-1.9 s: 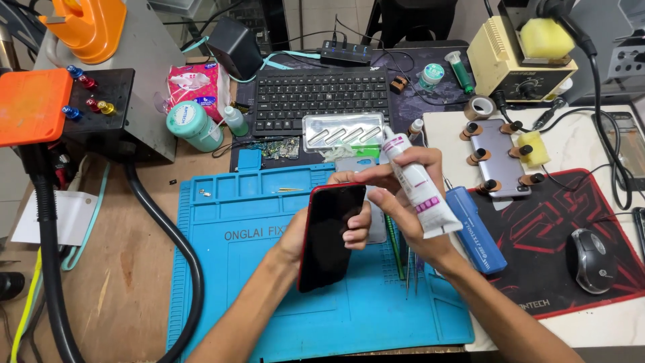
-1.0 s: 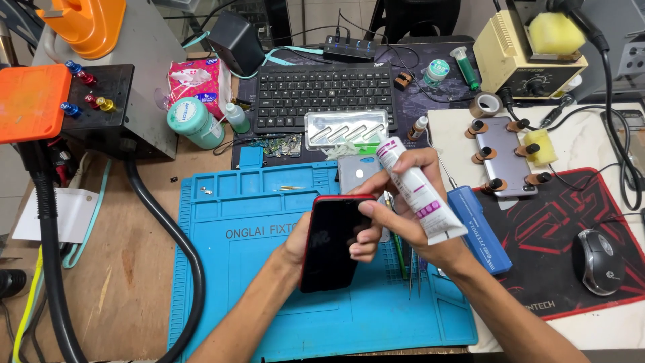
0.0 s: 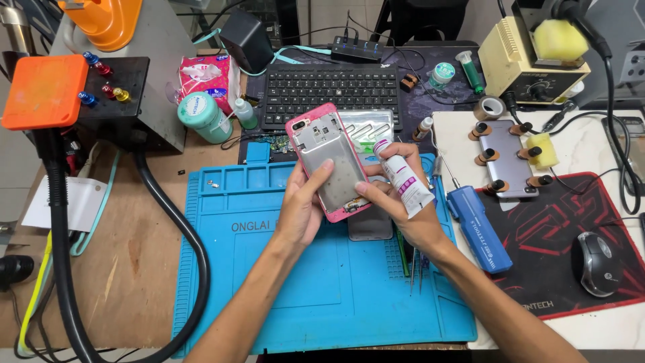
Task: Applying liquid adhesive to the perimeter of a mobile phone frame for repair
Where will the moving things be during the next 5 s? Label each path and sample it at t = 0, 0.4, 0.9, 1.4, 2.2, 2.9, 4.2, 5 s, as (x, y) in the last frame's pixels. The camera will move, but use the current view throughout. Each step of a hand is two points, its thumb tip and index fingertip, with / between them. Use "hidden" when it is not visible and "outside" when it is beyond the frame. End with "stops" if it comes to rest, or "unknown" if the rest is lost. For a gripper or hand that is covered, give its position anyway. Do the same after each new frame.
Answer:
red phone with back cover removed: (329, 162) (333, 184) (346, 212) stops
white and purple adhesive tube: (405, 178) (433, 159) (443, 188) (435, 190) (443, 195) stops
left hand: (331, 164)/(326, 143) (316, 154)/(354, 158) (346, 179)/(380, 201) (344, 177)/(377, 166) (350, 181)/(380, 164) (352, 181)/(384, 170) stops
right hand: (360, 185)/(383, 154) (443, 142)/(414, 129) (432, 175)/(424, 163) (422, 176)/(417, 162) (444, 182)/(428, 170) (438, 182)/(425, 171) stops

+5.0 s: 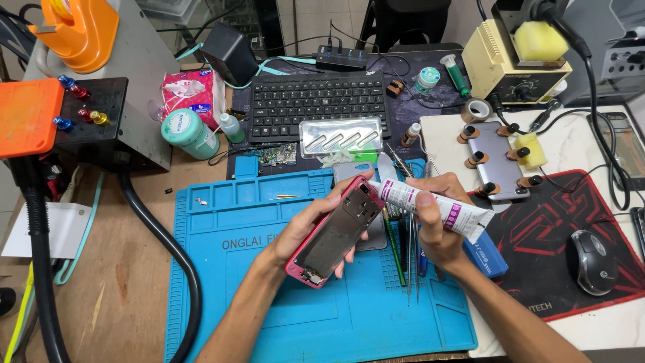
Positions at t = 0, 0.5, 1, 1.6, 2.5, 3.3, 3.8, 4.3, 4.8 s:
left hand: (337, 196)/(373, 180) (335, 198)/(372, 177) (335, 197)/(372, 176) (333, 195)/(370, 173) (328, 193)/(367, 172) (325, 192)/(365, 170) (323, 191)/(363, 168) (321, 189)/(362, 165) (319, 189)/(361, 163)
right hand: (423, 190)/(414, 178) (422, 191)/(415, 180) (421, 189)/(414, 181) (420, 190)/(413, 184) (422, 189)/(415, 185) (423, 192)/(415, 189) stops

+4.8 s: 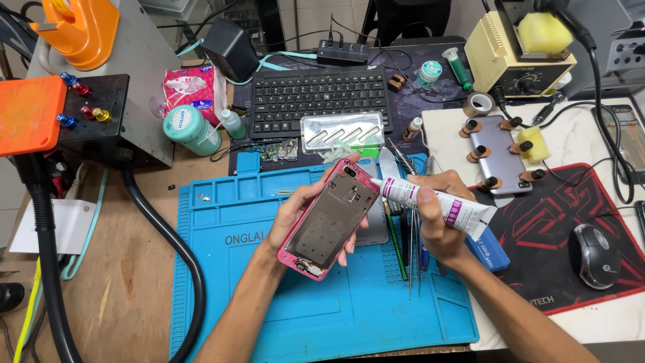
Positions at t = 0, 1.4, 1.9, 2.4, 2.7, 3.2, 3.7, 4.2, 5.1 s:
left hand: (320, 183)/(361, 157) (316, 181)/(357, 154) (314, 180)/(355, 154) (312, 179)/(353, 152) (312, 178)/(353, 152) (311, 177)/(352, 151) (309, 176)/(350, 149) stops
right hand: (424, 184)/(415, 185) (423, 184)/(417, 184) (418, 187)/(414, 188) (425, 184)/(419, 186) (424, 185)/(416, 185) (421, 186)/(414, 187) (424, 186)/(416, 188) (413, 193)/(414, 192) (418, 196)/(416, 193)

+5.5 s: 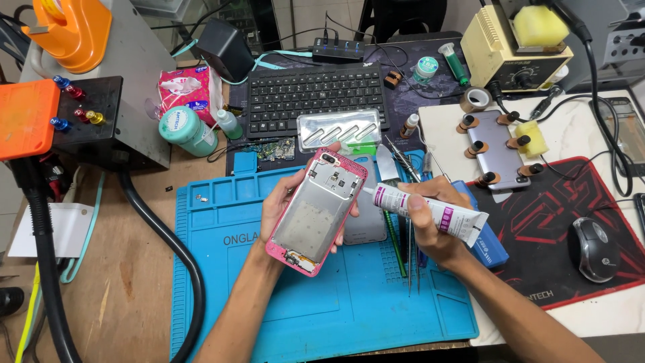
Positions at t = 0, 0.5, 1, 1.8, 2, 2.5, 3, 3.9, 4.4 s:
white and purple adhesive tube: (427, 210) (426, 216) (423, 218) (419, 221) (418, 222) (415, 227) (412, 231) (407, 237) (407, 238)
left hand: (305, 170)/(344, 149) (305, 171)/(341, 147) (301, 166)/(354, 173) (302, 162)/(353, 172) (301, 161)/(351, 169) (303, 164)/(349, 164) (306, 166)/(341, 152) (302, 167)/(335, 144) (299, 161)/(338, 147)
right hand: (411, 197)/(408, 191) (411, 203)/(405, 196) (408, 205)/(402, 200) (402, 209)/(396, 204) (401, 211)/(396, 205) (398, 216)/(393, 211) (395, 218)/(389, 213) (390, 227)/(383, 219) (386, 229)/(382, 222)

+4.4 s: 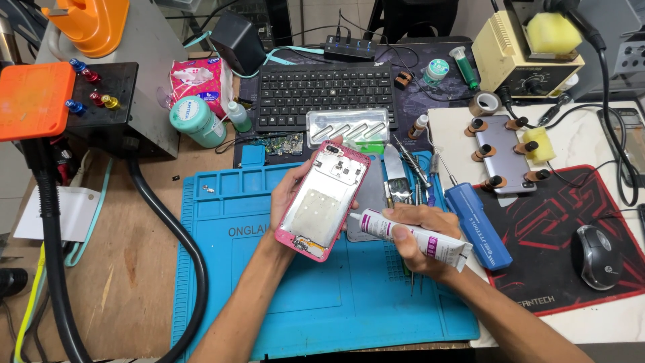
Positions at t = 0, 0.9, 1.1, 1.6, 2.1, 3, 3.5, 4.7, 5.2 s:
white and purple adhesive tube: (413, 237) (408, 240) (407, 240) (404, 246) (402, 248) (397, 254) (395, 257) (392, 265) (390, 267)
left hand: (310, 156)/(349, 144) (311, 157)/(346, 142) (310, 159)/(339, 138) (309, 159)/(338, 134) (306, 160)/(337, 135) stops
right hand: (393, 227)/(389, 219) (387, 234)/(385, 227) (387, 232)/(384, 227) (387, 238)/(378, 230) (386, 241)/(375, 233) (381, 247)/(370, 239) (378, 249)/(367, 244) (372, 258)/(364, 254) (368, 260)/(361, 250)

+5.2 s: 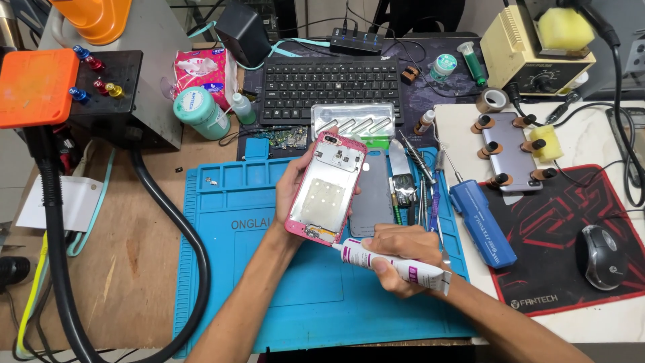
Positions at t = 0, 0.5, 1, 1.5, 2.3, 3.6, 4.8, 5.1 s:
red phone with back cover removed: (326, 189) (327, 187) (329, 186) (331, 188) (336, 189) (342, 190) (337, 187) (329, 171)
white and purple adhesive tube: (394, 265) (390, 263) (388, 263) (387, 263) (383, 261) (382, 259) (406, 219) (423, 176)
left hand: (312, 149)/(339, 133) (309, 154)/(332, 130) (312, 154)/(334, 127) (314, 153)/(334, 127) (320, 157)/(340, 128) (323, 158)/(339, 128) (318, 155)/(332, 127) (324, 154)/(329, 143)
right hand: (372, 259)/(365, 248) (369, 254)/(362, 252) (368, 253)/(359, 248) (366, 255)/(358, 250) (364, 252)/(356, 250) (361, 251)/(354, 248) (394, 217)/(392, 190) (400, 173)/(414, 149)

